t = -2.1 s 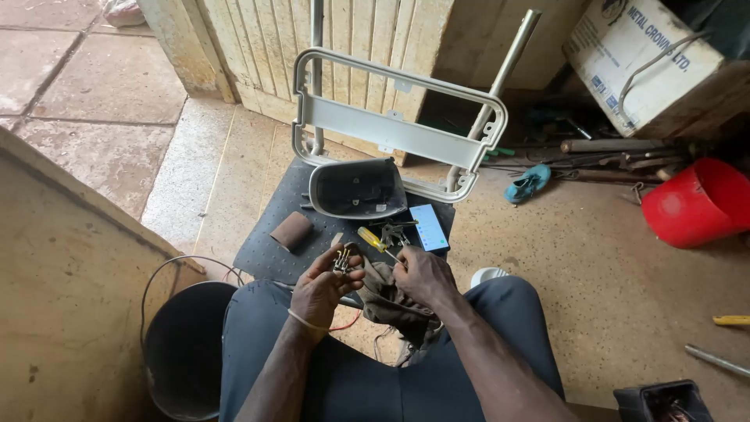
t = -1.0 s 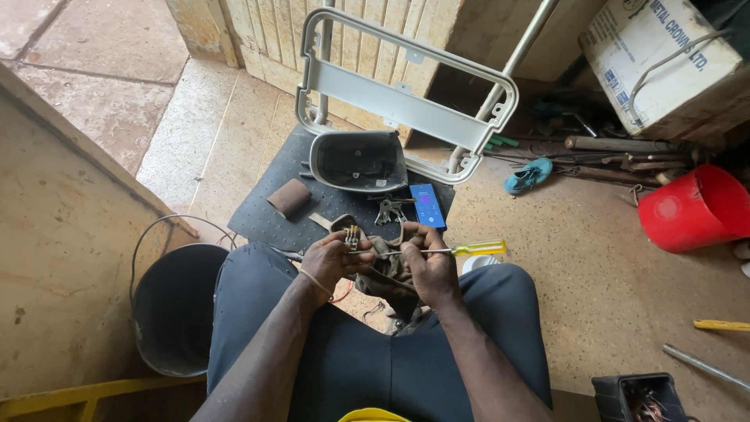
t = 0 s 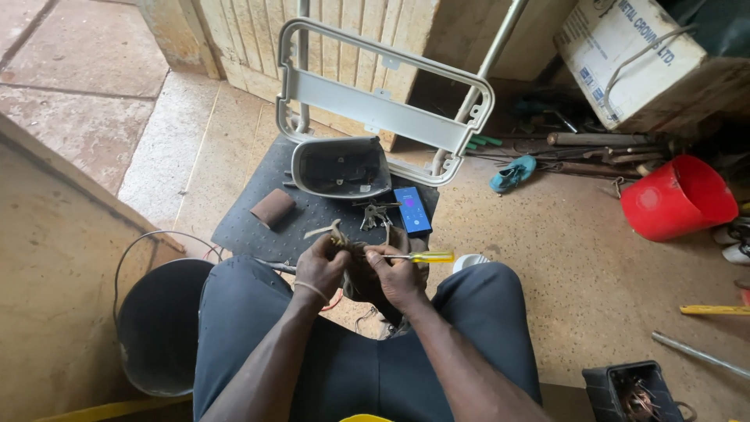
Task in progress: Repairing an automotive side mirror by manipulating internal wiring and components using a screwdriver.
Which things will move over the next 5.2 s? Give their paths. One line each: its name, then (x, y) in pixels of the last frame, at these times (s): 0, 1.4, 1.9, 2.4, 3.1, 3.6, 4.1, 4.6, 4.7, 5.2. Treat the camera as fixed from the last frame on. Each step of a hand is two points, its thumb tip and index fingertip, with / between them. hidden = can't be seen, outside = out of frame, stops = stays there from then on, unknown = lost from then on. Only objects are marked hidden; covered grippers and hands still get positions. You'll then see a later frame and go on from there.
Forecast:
yellow-handled screwdriver: (412, 257) (441, 233) (425, 248) (429, 243) (427, 242) (430, 243) (423, 248) (419, 246) (421, 244) (403, 254)
small metal switch component with contacts: (336, 240) (335, 240) (352, 246) (341, 249) (338, 246) (344, 248) (341, 250) (338, 249) (341, 249) (334, 250)
left hand: (349, 252)/(344, 251) (348, 246)/(343, 238) (353, 254)/(363, 232) (348, 260)/(345, 252) (337, 256)/(335, 232) (345, 265)/(339, 230) (349, 261)/(337, 234) (353, 256)/(338, 234) (351, 252)/(340, 236) (335, 250)/(344, 249)
right hand: (372, 252)/(370, 247) (405, 229)/(393, 231) (386, 247)/(382, 239) (384, 244)/(384, 242) (386, 240)/(382, 234) (388, 246)/(383, 239) (381, 251)/(375, 245) (380, 242)/(371, 244) (381, 236)/(370, 242) (359, 248)/(350, 249)

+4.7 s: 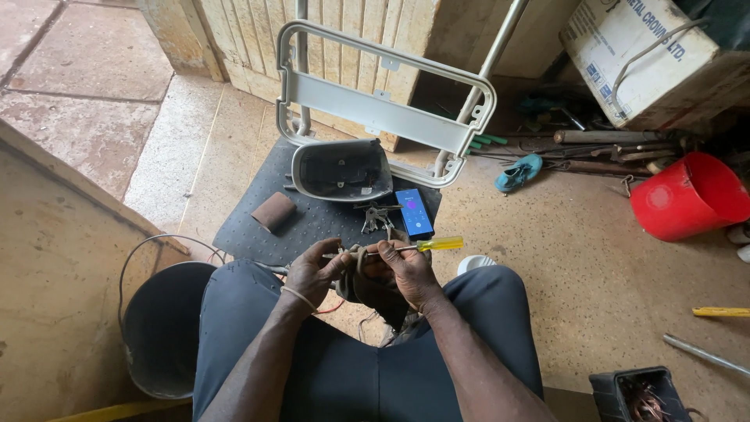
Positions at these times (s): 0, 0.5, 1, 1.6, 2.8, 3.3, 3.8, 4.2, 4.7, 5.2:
yellow-handled screwdriver: (420, 246) (402, 256) (387, 268) (353, 285) hidden hidden hidden hidden hidden hidden
small metal switch component with contacts: (340, 252) (333, 252) (328, 251) hidden hidden (316, 245) (326, 249) (328, 253) hidden hidden
brown cloth rag: (373, 279) (370, 274) (384, 255) (379, 258) (397, 261) stops
left hand: (350, 255)/(339, 239) (334, 252)/(344, 252) (338, 254)/(346, 246) (305, 242)/(312, 236) (343, 251)/(352, 242) (298, 235)/(323, 229) (313, 237)/(339, 231) stops
right hand: (379, 238)/(368, 245) (357, 251)/(348, 251) (341, 256)/(336, 255) (358, 300)/(357, 274) (350, 262)/(350, 271) (358, 256)/(355, 267) (345, 264)/(348, 268) (344, 265)/(347, 269) stops

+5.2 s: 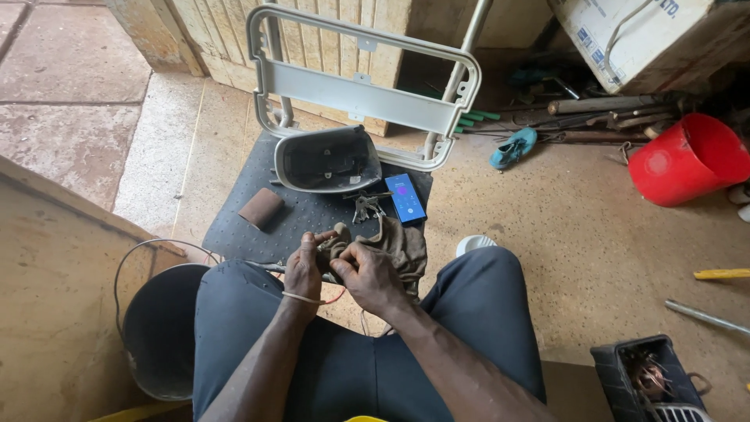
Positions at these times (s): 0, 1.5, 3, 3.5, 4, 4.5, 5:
yellow-handled screwdriver: hidden hidden hidden (424, 307) (414, 321) (415, 318) (416, 315)
left hand: (307, 230)/(333, 226) (309, 230)/(317, 240) (295, 221)/(307, 254) (310, 225)/(323, 258) (301, 229)/(314, 256) (280, 225)/(300, 249) (294, 221)/(309, 248)
right hand: (331, 261)/(337, 263) (330, 269)/(332, 272) (339, 276)/(340, 280) (329, 278)/(332, 281) (325, 277)/(330, 284) (331, 284)/(334, 286) (330, 280)/(332, 280)

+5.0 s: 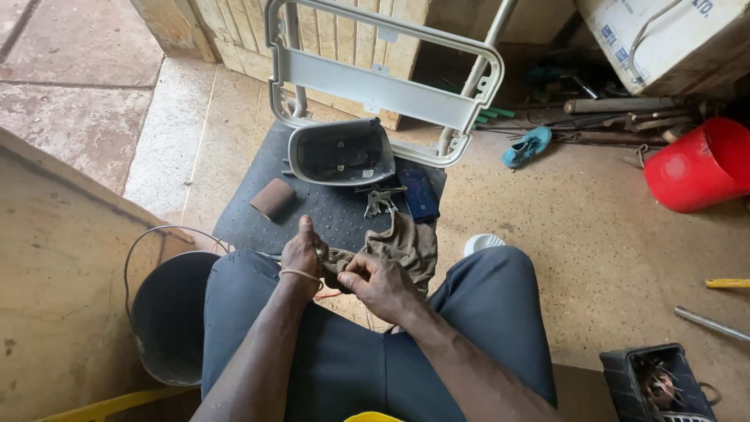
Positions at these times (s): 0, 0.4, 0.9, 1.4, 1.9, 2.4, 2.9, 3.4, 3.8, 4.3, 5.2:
yellow-handled screwdriver: (428, 313) (428, 311) (438, 315) (435, 311) (431, 308) (427, 306) (441, 307) (439, 308) (438, 308) stops
small metal switch component with contacts: (319, 252) (314, 251) (308, 250) (322, 248) (334, 247) (345, 244) (336, 245) (351, 245) (350, 246) (333, 244) (338, 245)
left hand: (306, 214)/(320, 242) (325, 222)/(331, 248) (285, 208)/(306, 236) (314, 226)/(320, 236) (319, 229)/(333, 219) (332, 232)/(340, 220) (307, 221)/(333, 216) (334, 227)/(346, 215) (335, 228)/(342, 217) (293, 221)/(328, 219) (310, 219)/(333, 218)
right hand: (342, 275)/(344, 275) (341, 277)/(344, 281) (349, 290)/(354, 296) (357, 269)/(360, 268) (355, 262)/(355, 267) (353, 261)/(353, 268) (367, 256)/(367, 260) (361, 259)/(361, 262) stops

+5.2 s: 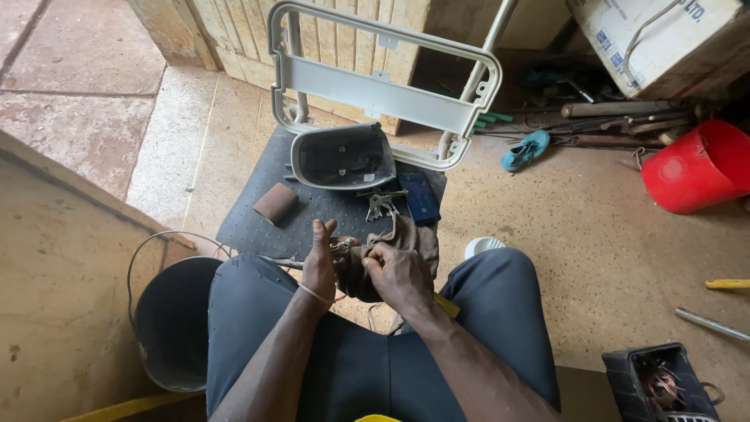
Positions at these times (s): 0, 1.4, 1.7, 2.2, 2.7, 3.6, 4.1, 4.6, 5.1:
yellow-handled screwdriver: (441, 302) (426, 310) (436, 306) (444, 305) (434, 305) hidden hidden hidden hidden
small metal switch component with contacts: (341, 247) (354, 254) (345, 247) (342, 249) (342, 244) (342, 235) (356, 239) (350, 245) (340, 246)
left hand: (314, 221)/(336, 220) (345, 229)/(340, 221) (325, 223)/(337, 221) (320, 222)/(334, 220) (340, 228)/(339, 220) (331, 233)/(337, 220) (347, 239)/(351, 231) (342, 242)/(349, 234) (335, 241)/(343, 234)
right hand: (364, 259)/(367, 263) (348, 269)/(352, 276) (359, 267)/(360, 271) (369, 260)/(369, 264) (355, 266)/(357, 272) (369, 254)/(369, 256) (366, 250)/(368, 251) (362, 254)/(364, 253) (353, 262)/(358, 260)

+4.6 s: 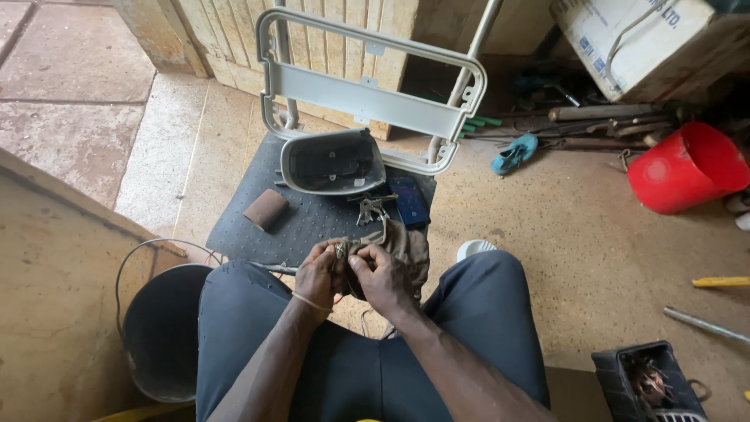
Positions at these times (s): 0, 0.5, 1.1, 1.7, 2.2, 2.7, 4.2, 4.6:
small metal switch component with contacts: (341, 250) (331, 251) (331, 249) (331, 247) (337, 248) (327, 254) (310, 248) (320, 250)
brown cloth rag: (391, 249) (386, 251) (371, 260) (372, 260) (377, 259) (387, 252) (369, 262) (373, 259)
left hand: (332, 246)/(340, 238) (326, 246)/(334, 238) (342, 246)/(342, 240) (303, 228)/(343, 234) (315, 232)/(352, 240) (305, 231)/(344, 247) (286, 224)/(323, 241) (293, 226)/(334, 244)
right hand: (353, 258)/(354, 257) (344, 266)/(348, 264) (373, 244)/(373, 246) (361, 247)/(365, 245) (359, 250)/(358, 249) (346, 261)/(348, 264) (364, 253)/(367, 251) (369, 248)/(373, 245)

